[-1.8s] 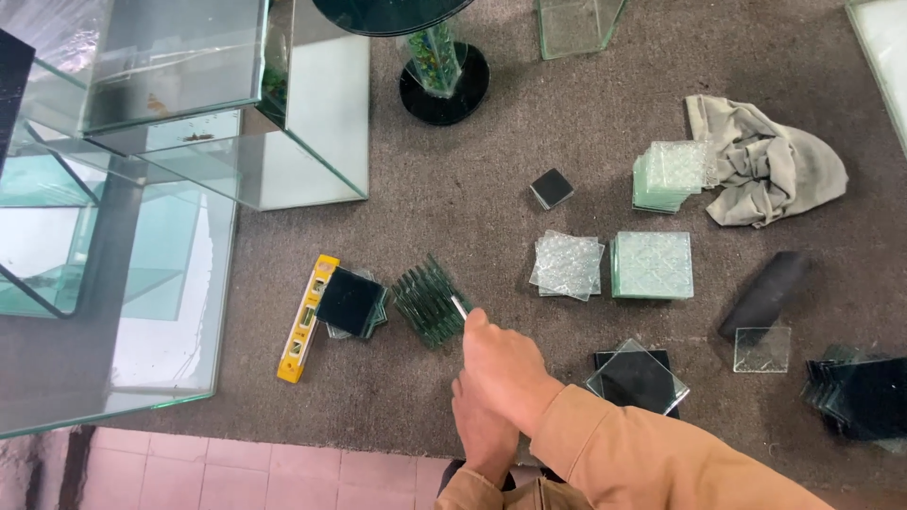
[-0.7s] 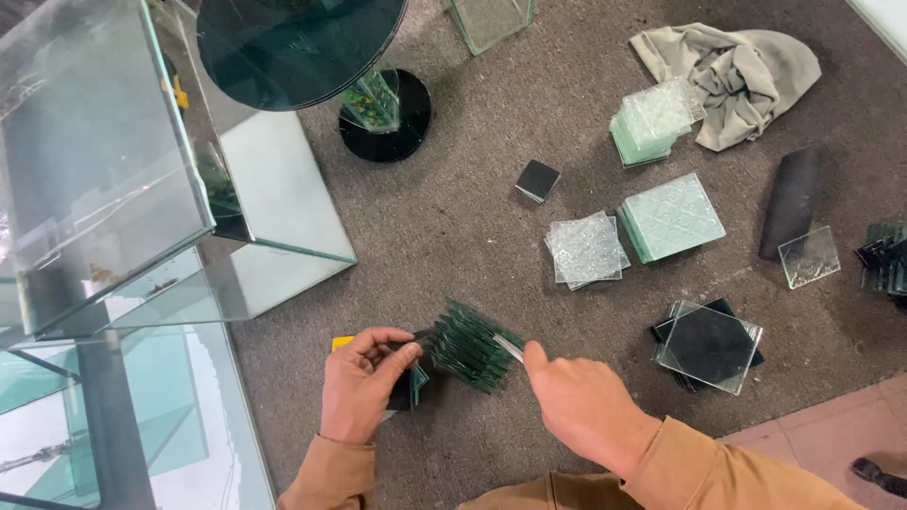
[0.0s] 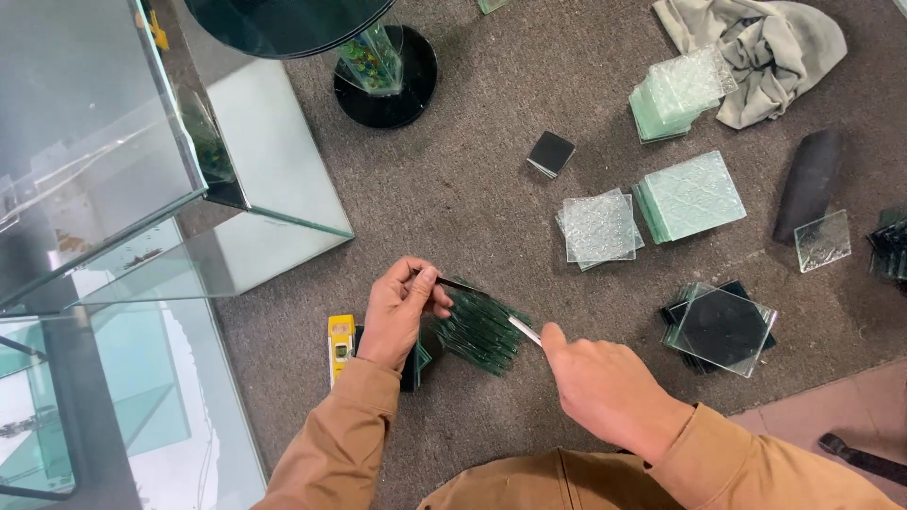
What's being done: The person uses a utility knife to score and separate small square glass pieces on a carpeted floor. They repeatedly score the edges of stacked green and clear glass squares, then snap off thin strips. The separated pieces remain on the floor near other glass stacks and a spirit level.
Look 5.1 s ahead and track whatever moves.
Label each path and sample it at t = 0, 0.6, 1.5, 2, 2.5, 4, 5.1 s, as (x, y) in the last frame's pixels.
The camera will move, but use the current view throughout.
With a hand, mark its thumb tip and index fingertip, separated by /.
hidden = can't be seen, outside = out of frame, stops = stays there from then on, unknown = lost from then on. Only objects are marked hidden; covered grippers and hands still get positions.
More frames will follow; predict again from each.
silver utility knife: (531, 334) (533, 336) (533, 335) (535, 335) (539, 335) (540, 335) (577, 340)
left hand: (432, 271)/(437, 279) (444, 268)/(445, 278) (449, 277)/(445, 287) (459, 288)/(448, 279) (456, 281)/(448, 286) (475, 292)/(456, 302) (464, 285)/(449, 292)
right hand: (587, 371)/(563, 358) (585, 371)/(564, 361) (581, 369)/(565, 359) (581, 367)/(567, 360) (580, 366)/(569, 353) (557, 355)/(570, 354) (567, 366)/(579, 383)

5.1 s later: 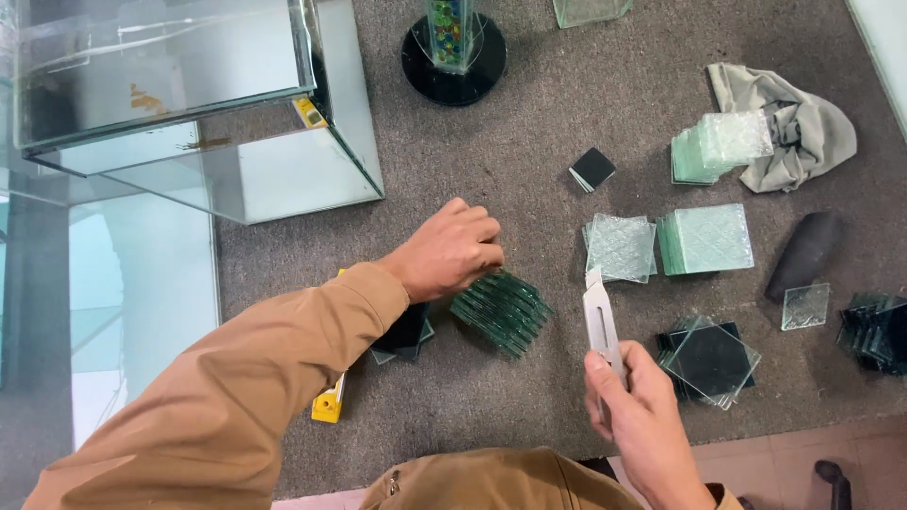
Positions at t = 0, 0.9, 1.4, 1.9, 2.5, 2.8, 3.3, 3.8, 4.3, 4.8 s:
silver utility knife: (604, 336) (592, 394) (567, 383) (568, 393) (571, 331) (564, 332) (560, 327) (572, 335) (575, 331) (569, 374)
loose snap-off blade: hidden (485, 261) (464, 259) (440, 236) stops
left hand: (502, 264)/(484, 268) (467, 261)/(470, 241) (446, 254)/(442, 252) (442, 241)/(431, 216) (545, 331)/(483, 273) (541, 322)/(492, 278) (536, 319)/(491, 277) (537, 328)/(497, 283) (537, 330)/(498, 281) (559, 374)/(582, 365)
right hand: (589, 358)/(597, 376) (587, 418)/(585, 428) (600, 402)/(609, 420) (563, 408)/(575, 407) (585, 356)/(586, 333) (592, 365)/(584, 332) (600, 362)/(587, 361) (585, 358)/(602, 362) (596, 359)/(612, 362) (591, 401)/(581, 399)

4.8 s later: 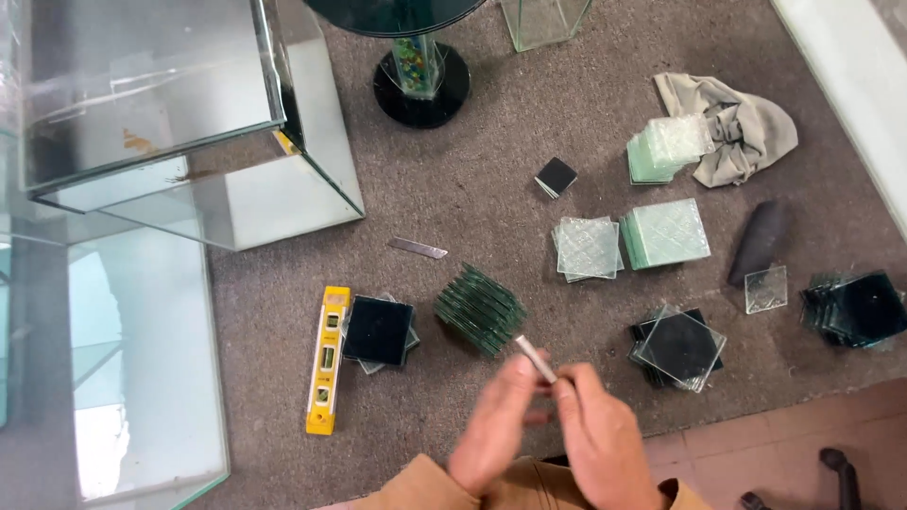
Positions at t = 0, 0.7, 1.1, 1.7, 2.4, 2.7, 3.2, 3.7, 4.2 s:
silver utility knife: (540, 364) (538, 360) (549, 365) (563, 364) (552, 339) (550, 332) (546, 328) (544, 319) (540, 314)
left hand: (526, 363)/(552, 355) (551, 368)/(543, 342) (564, 367)/(575, 384) (586, 391)/(571, 351) (518, 339)/(434, 283) (507, 329)/(445, 279) stops
right hand: (560, 387)/(554, 388) (556, 400)/(558, 407) (564, 390)/(568, 403) (559, 395)/(566, 391) (566, 367)/(560, 338) (564, 358)/(562, 333) (577, 366)/(568, 352) (585, 344)/(573, 345) (580, 337)/(570, 342)

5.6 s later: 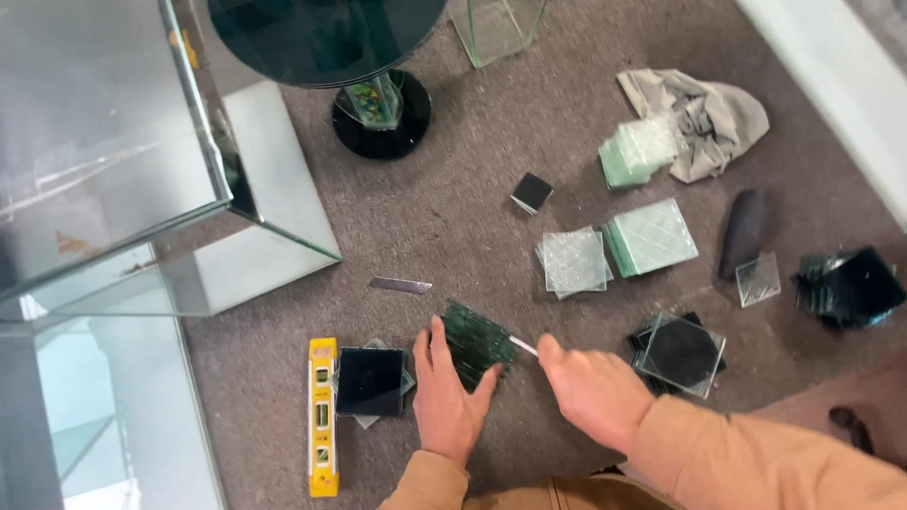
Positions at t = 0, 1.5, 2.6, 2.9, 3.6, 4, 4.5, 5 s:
loose snap-off blade: (401, 285) (402, 287) (420, 298) (415, 299) (420, 275) (419, 269) hidden hidden
left hand: (497, 364)/(434, 318) (390, 302)/(387, 279) (392, 307)/(409, 301) (404, 306)/(405, 302) (413, 263)/(414, 260) (401, 273)/(404, 272) (450, 297)/(449, 305) (460, 304)/(445, 310)
right hand: (570, 373)/(559, 372) (576, 381)/(559, 374) (580, 377)/(556, 374) (579, 378)/(557, 368) (581, 380)/(558, 371) (562, 360)/(554, 356) stops

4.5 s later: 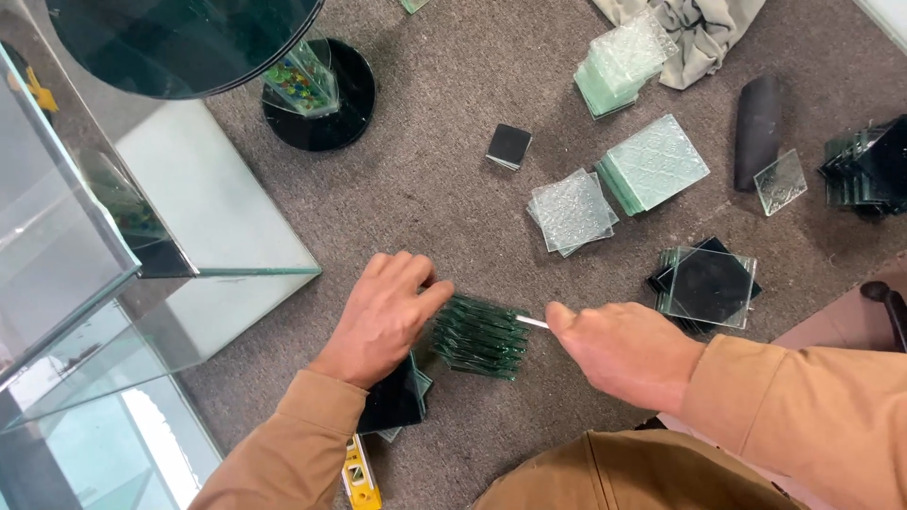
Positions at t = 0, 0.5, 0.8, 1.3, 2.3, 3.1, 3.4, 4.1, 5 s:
silver utility knife: (537, 323) (538, 322) (539, 322) (539, 325) (548, 322) (544, 323) (555, 329) (582, 325) (515, 335)
left hand: (440, 293)/(442, 300) (452, 302)/(437, 310) (454, 305)/(442, 314) (445, 309)/(449, 308) (451, 300)/(444, 312) (456, 297)/(443, 313) (459, 300)/(448, 313) (451, 304)/(447, 310) (435, 295)/(437, 307)
right hand: (589, 337)/(571, 323) (589, 336)/(568, 320) (588, 337)/(566, 318) (585, 339)/(574, 327) (604, 339)/(589, 334) (560, 337)/(595, 337) (568, 335)/(614, 360) (603, 359)/(612, 395) (514, 390)/(528, 355)

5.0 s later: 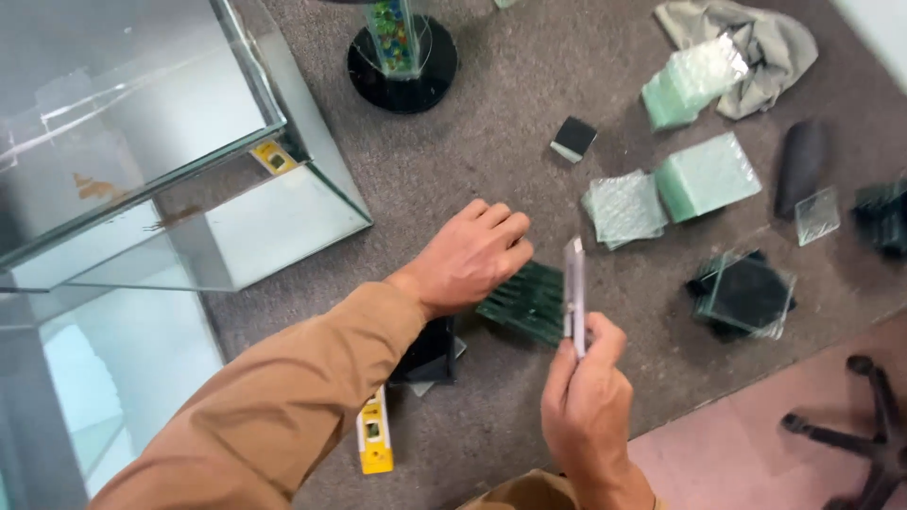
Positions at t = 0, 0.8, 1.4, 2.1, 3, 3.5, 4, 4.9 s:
silver utility knife: (575, 297) (559, 298) (573, 287) (565, 292) (556, 289) (543, 286) (554, 285) (557, 282)
left hand: (506, 245)/(505, 257) (519, 253)/(506, 261) (512, 255)/(504, 263) (516, 251)/(505, 263) (511, 251)/(498, 264) (496, 255)/(495, 229) (493, 243)/(479, 252) (469, 254)/(475, 255)
right hand: (568, 349)/(584, 319) (541, 341)/(560, 330) (556, 337)/(570, 337) (553, 349)/(570, 355) (544, 338)/(560, 349) (535, 329)/(544, 343) (540, 334)/(556, 347) (545, 337)/(561, 341)

